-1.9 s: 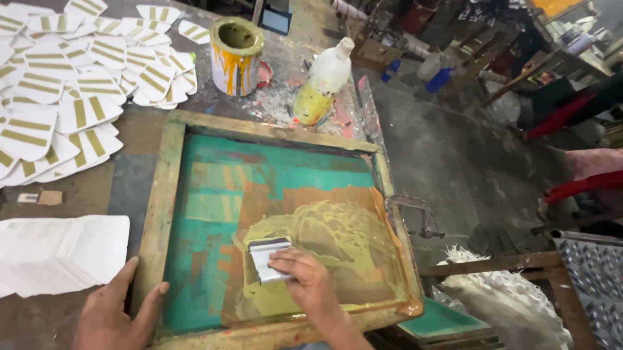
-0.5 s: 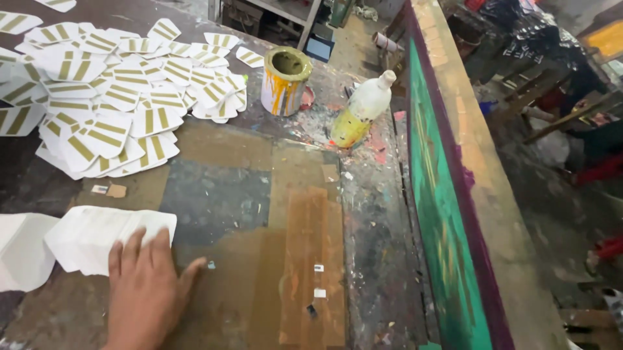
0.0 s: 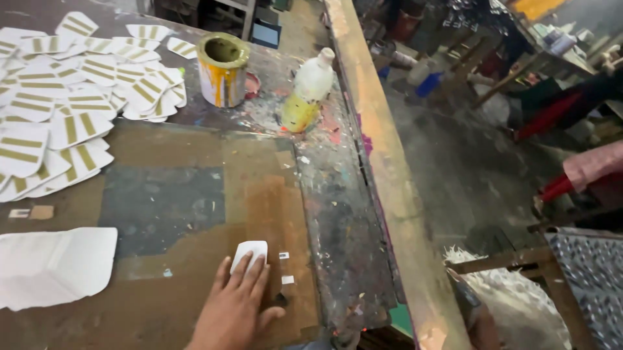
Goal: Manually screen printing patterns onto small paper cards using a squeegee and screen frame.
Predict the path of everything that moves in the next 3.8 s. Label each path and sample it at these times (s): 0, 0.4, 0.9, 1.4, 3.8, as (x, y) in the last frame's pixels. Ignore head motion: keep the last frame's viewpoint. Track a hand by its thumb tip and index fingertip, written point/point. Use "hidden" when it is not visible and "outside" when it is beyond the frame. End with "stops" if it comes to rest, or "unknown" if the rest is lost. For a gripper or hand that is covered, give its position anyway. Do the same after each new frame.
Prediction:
wooden screen printing frame with green mesh: hidden hidden (269, 232) (258, 235) (360, 207)
small silver squeegee: hidden hidden (291, 314) (256, 290) (428, 288)
small white paper card: (249, 262) (267, 263) hidden hidden hidden
left hand: (285, 309)/(267, 261) (300, 344)/(282, 285) (137, 279)/(126, 259) (144, 301)/(113, 272) (278, 325)/(262, 267)

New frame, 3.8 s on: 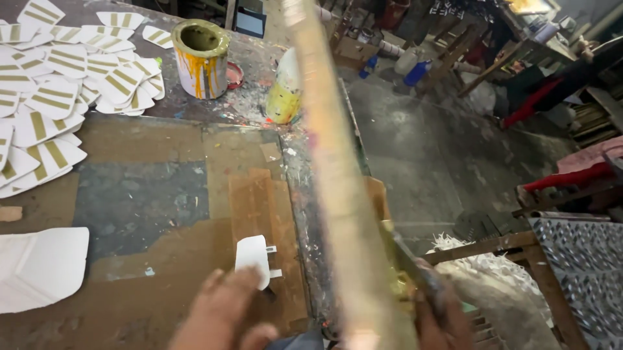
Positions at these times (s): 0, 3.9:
left hand: (268, 323)/(250, 266) (226, 306)/(212, 248)

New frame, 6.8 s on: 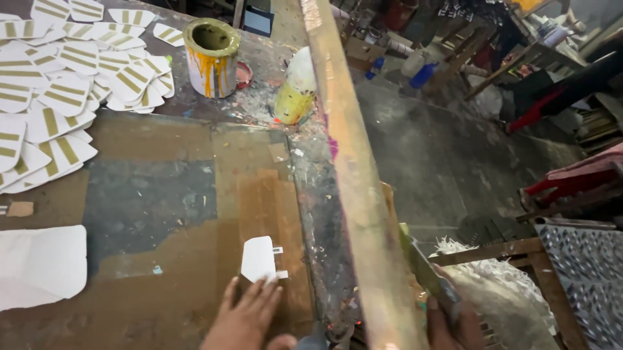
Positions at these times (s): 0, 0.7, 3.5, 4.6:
wooden screen printing frame with green mesh: (368, 199) (254, 229) (383, 200) (252, 235)
small silver squeegee: (431, 274) (248, 261) (445, 276) (246, 264)
small white paper card: hidden hidden (259, 252) outside
left hand: (291, 335)/(275, 279) (136, 290)/(102, 263) (292, 305)/(275, 254) (131, 305)/(100, 278)
right hand: (427, 303)/(434, 274) (268, 278)/(251, 262) (440, 328)/(449, 299) (268, 286)/(251, 271)

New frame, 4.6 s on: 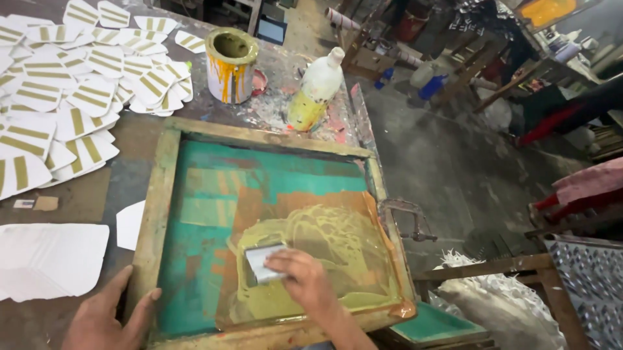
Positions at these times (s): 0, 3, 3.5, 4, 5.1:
small silver squeegee: (267, 262) hidden (278, 298) (268, 308) hidden
small white paper card: (131, 226) (131, 226) hidden hidden (66, 125)
left hand: (156, 297)/(128, 270) (265, 300)/(251, 246) (158, 279)/(127, 254) (152, 288)/(124, 259) (126, 264)/(85, 243)

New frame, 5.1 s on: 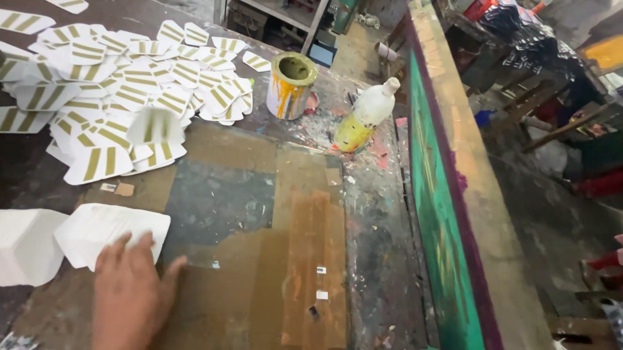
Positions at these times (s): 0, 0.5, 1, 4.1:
small white paper card: (156, 126) (136, 123) stops
small white paper card: (136, 236) (289, 269) (312, 278) hidden
left hand: (182, 257)/(154, 232) (318, 328)/(306, 276) outside/(320, 298) outside/(326, 297)

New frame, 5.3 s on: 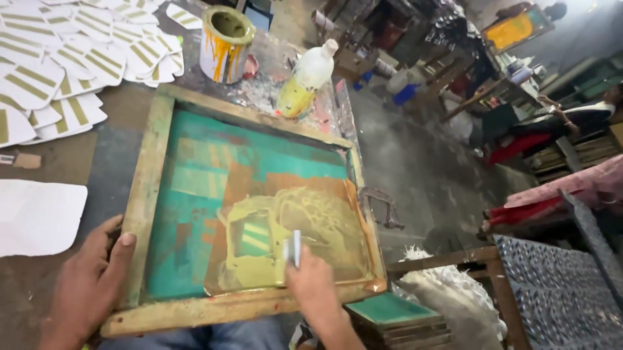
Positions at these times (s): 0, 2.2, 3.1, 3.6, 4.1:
wooden screen printing frame with green mesh: (251, 209) hidden hidden (263, 199) (258, 207)
small silver squeegee: (294, 250) hidden hidden (325, 261) (254, 233)
small white paper card: hidden (41, 212) (267, 230) hidden hidden
left hand: (129, 237)/(118, 217) (112, 229)/(73, 212) (296, 300)/(283, 247) (139, 228)/(126, 210) (145, 260)/(110, 229)

